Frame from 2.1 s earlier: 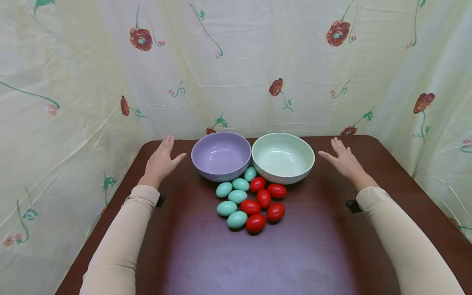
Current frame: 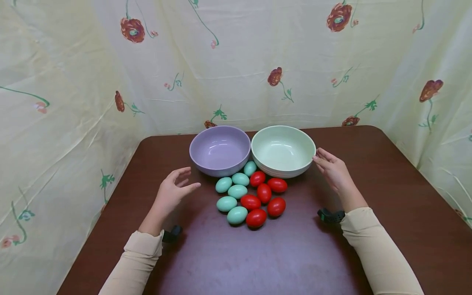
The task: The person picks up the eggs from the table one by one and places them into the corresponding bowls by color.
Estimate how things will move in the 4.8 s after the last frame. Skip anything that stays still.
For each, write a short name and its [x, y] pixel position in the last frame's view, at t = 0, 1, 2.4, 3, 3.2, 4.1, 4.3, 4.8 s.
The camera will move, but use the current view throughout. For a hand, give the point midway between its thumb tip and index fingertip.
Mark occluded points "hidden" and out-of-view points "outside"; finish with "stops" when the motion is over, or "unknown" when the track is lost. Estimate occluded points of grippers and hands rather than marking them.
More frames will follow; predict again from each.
left hand: [193, 177] [216, 191] [225, 201] [227, 203] [227, 203] [227, 205] [228, 205] [226, 202]

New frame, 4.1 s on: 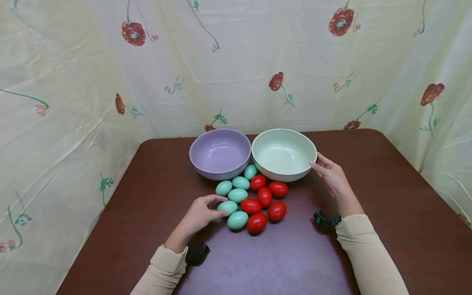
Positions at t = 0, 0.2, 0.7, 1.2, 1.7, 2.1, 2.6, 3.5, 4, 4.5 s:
mint green egg: [227, 208] [227, 208] [226, 205] [223, 196] [224, 176] [224, 169] [225, 161] [223, 142] [225, 142] [229, 148]
left hand: [227, 209] [228, 209] [226, 205] [223, 196] [223, 176] [222, 168] [224, 160] [220, 140] [223, 140] [228, 146]

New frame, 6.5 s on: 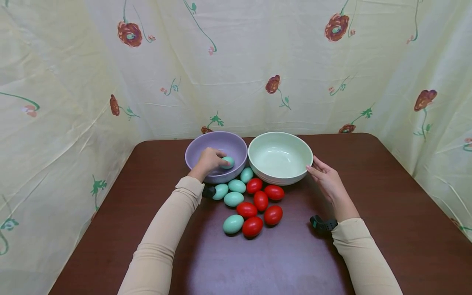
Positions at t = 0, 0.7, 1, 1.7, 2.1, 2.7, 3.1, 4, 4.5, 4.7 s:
mint green egg: [227, 162] [227, 162] [228, 163] [216, 157] stops
left hand: [227, 161] [227, 162] [226, 160] [220, 148] [217, 159] [215, 181] [220, 193] [225, 207] [230, 212] [230, 214]

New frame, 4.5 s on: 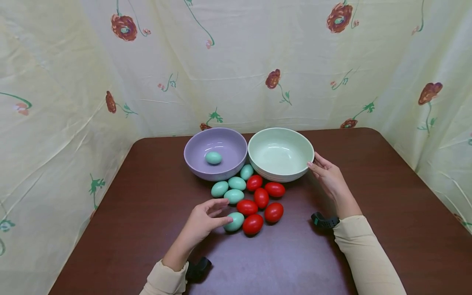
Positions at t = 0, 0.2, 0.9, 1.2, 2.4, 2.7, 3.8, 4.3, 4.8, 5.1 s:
mint green egg: [234, 221] [234, 221] [234, 221] [234, 221] [233, 221] [233, 221] [231, 216] [227, 203] [229, 178] [226, 165]
left hand: [230, 211] [230, 213] [233, 219] [234, 220] [233, 221] [233, 221] [230, 217] [227, 204] [227, 179] [225, 166]

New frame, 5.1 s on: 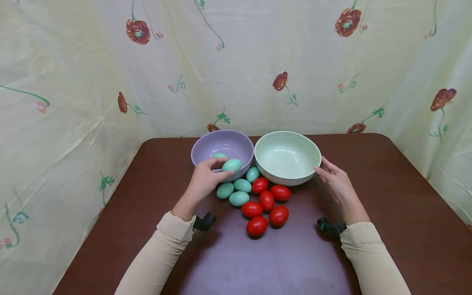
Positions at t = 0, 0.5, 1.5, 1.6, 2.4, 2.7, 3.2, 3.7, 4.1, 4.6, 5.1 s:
mint green egg: [232, 166] [233, 158] [240, 152] [241, 152] [240, 158] [238, 160] [238, 161] [238, 162] [238, 161] [233, 159] [233, 159]
left hand: [230, 167] [232, 158] [239, 152] [240, 153] [240, 158] [238, 159] [237, 161] [237, 162] [236, 159] [230, 149] [220, 160]

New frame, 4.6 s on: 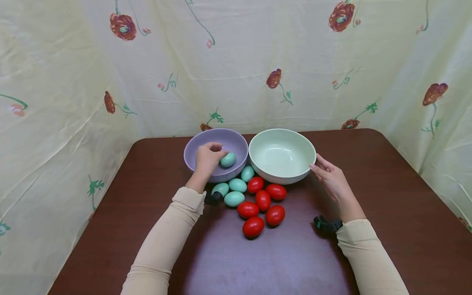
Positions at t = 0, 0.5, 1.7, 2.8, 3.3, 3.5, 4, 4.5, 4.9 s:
left hand: [223, 149] [213, 161] [212, 187] [216, 192] stops

